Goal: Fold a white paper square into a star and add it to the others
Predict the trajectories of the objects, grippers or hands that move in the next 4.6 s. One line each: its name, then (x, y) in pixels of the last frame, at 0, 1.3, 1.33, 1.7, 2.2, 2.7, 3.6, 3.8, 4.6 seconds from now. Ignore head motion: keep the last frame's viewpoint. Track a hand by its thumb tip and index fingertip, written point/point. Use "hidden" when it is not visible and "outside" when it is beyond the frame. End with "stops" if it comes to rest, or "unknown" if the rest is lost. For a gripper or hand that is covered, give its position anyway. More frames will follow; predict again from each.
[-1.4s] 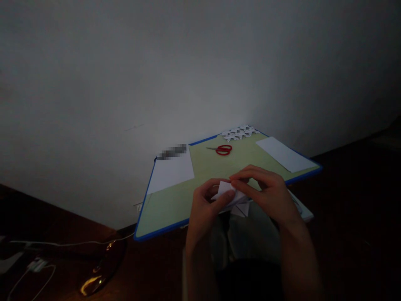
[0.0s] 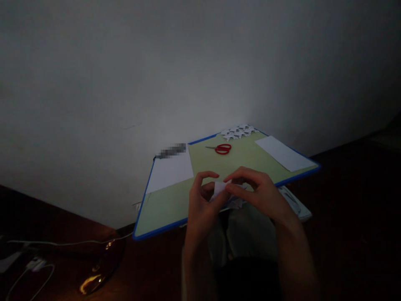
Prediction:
folded white paper star: (227, 195) (225, 187) (225, 187) (225, 189) (225, 187) (225, 182) (225, 184) (224, 186) (213, 178)
left hand: (234, 187)/(218, 178) (229, 183)/(229, 185) (229, 184)/(229, 185) (231, 184)/(229, 187) (221, 182)/(226, 185) (217, 177)/(220, 190) (229, 184)/(225, 183) (229, 185)/(227, 186) (209, 176)/(202, 174)
right hand: (226, 186)/(225, 184) (227, 175)/(228, 180) (227, 175)/(228, 180) (226, 176)/(227, 179) (226, 174)/(228, 177) (224, 177)/(227, 174) (225, 179)/(226, 180) (226, 180)/(227, 182) (221, 188)/(221, 158)

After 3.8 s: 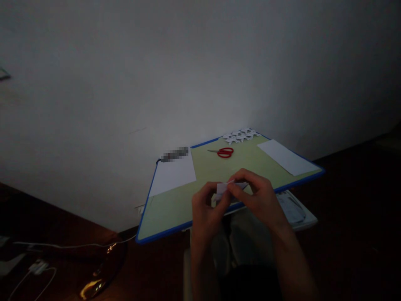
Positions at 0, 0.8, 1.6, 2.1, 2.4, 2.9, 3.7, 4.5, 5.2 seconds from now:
folded white paper star: (227, 191) (216, 183) (223, 189) (222, 196) (223, 197) (227, 200) (233, 211) (232, 192) (235, 199)
left hand: (233, 190)/(230, 191) (213, 181)/(205, 179) (211, 183)/(209, 188) (227, 193)/(220, 191) (228, 195)/(222, 190) (230, 198)/(228, 193) (236, 208)/(238, 203) (239, 196)/(235, 184) (236, 202)/(236, 188)
right hand: (229, 184)/(230, 187) (224, 193)/(224, 163) (231, 190)/(233, 174) (229, 193)/(225, 184) (237, 197)/(226, 185) (236, 200)/(229, 197) (242, 211)/(240, 213) (237, 186)/(238, 185) (243, 195)/(238, 194)

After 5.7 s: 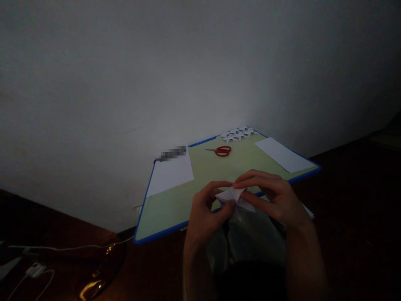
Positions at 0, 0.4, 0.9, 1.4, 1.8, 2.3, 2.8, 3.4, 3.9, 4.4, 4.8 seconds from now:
folded white paper star: (234, 199) (234, 201) (233, 198) (233, 197) (233, 196) (230, 196) (230, 195) (230, 199) (231, 198) (231, 194) (230, 191)
left hand: (237, 203)/(234, 187) (237, 201)/(228, 186) (239, 201)/(235, 188) (237, 196)/(237, 187) (236, 196)/(237, 190) (234, 194)/(234, 189) (233, 192)/(231, 187) (234, 199)/(233, 194) (233, 198)/(231, 191) (230, 192)/(230, 183) (233, 191)/(230, 188)
right hand: (242, 196)/(236, 194) (239, 197)/(234, 195) (238, 193)/(238, 193) (236, 187)/(236, 189) (233, 185)/(234, 187) (232, 183)/(231, 184) (233, 187)/(229, 175) (236, 191)/(229, 191) (237, 186)/(230, 185) (235, 183)/(232, 181) (234, 182)/(232, 181)

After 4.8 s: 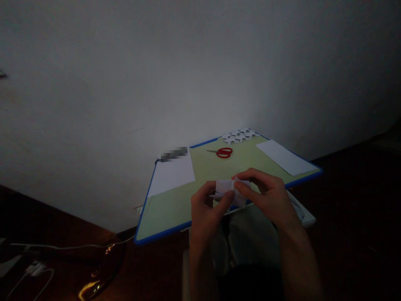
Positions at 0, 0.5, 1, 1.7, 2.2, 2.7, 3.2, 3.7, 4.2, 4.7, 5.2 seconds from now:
folded white paper star: (231, 192) (230, 187) (227, 186) (229, 188) (229, 189) (227, 191) (227, 196) (226, 204) (213, 204) (223, 205) (225, 203)
left hand: (234, 192)/(231, 189) (234, 192)/(226, 178) (229, 188)/(220, 181) (232, 192)/(224, 186) (232, 191)/(224, 186) (229, 196)/(223, 189) (231, 198)/(229, 193) (229, 209)/(231, 204) (215, 202)/(213, 199) (227, 205)/(224, 201) (228, 204)/(227, 196)
right hand: (235, 183)/(233, 182) (236, 177)/(235, 177) (234, 178)/(236, 176) (232, 189)/(227, 175) (231, 189)/(225, 175) (233, 190)/(228, 182) (235, 196)/(233, 195) (237, 207)/(230, 206) (254, 189)/(246, 181) (231, 203)/(233, 201) (234, 198)/(232, 199)

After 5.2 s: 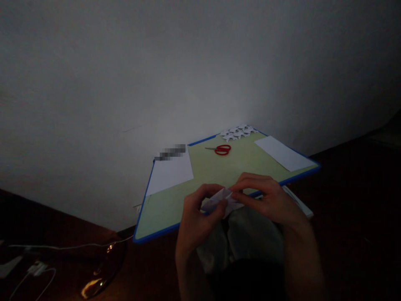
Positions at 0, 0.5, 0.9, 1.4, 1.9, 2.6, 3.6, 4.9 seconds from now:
folded white paper star: (222, 201) (219, 190) (223, 189) (222, 191) (225, 198) (227, 198) (226, 182) (227, 184)
left hand: (226, 203)/(225, 194) (221, 190)/(215, 190) (228, 193)/(224, 188) (223, 187)/(221, 190) (227, 193)/(224, 190) (233, 195)/(227, 178) (229, 188)/(226, 179) (219, 183)/(217, 185)
right hand: (231, 197)/(229, 198) (230, 191)/(226, 169) (232, 185)/(228, 178) (231, 186)/(228, 184) (234, 193)/(228, 195) (234, 189)/(225, 179) (229, 185)/(227, 186) (228, 189)/(226, 191)

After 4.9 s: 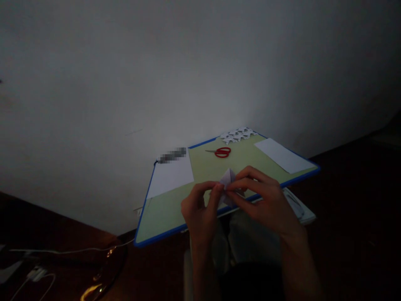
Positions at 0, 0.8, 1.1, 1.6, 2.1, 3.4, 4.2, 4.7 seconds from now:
left hand: (220, 186)/(218, 188) (211, 182)/(210, 181) (216, 185)/(217, 186) (225, 191)/(223, 186) (224, 189)/(220, 187) (220, 185)/(218, 185) (223, 187)/(223, 192) (218, 184)/(217, 191)
right hand: (229, 191)/(227, 193) (224, 185)/(224, 172) (226, 195)/(226, 178) (232, 192)/(231, 180) (231, 194)/(229, 183) (229, 194)/(224, 183) (232, 194)/(227, 180) (225, 196)/(223, 182)

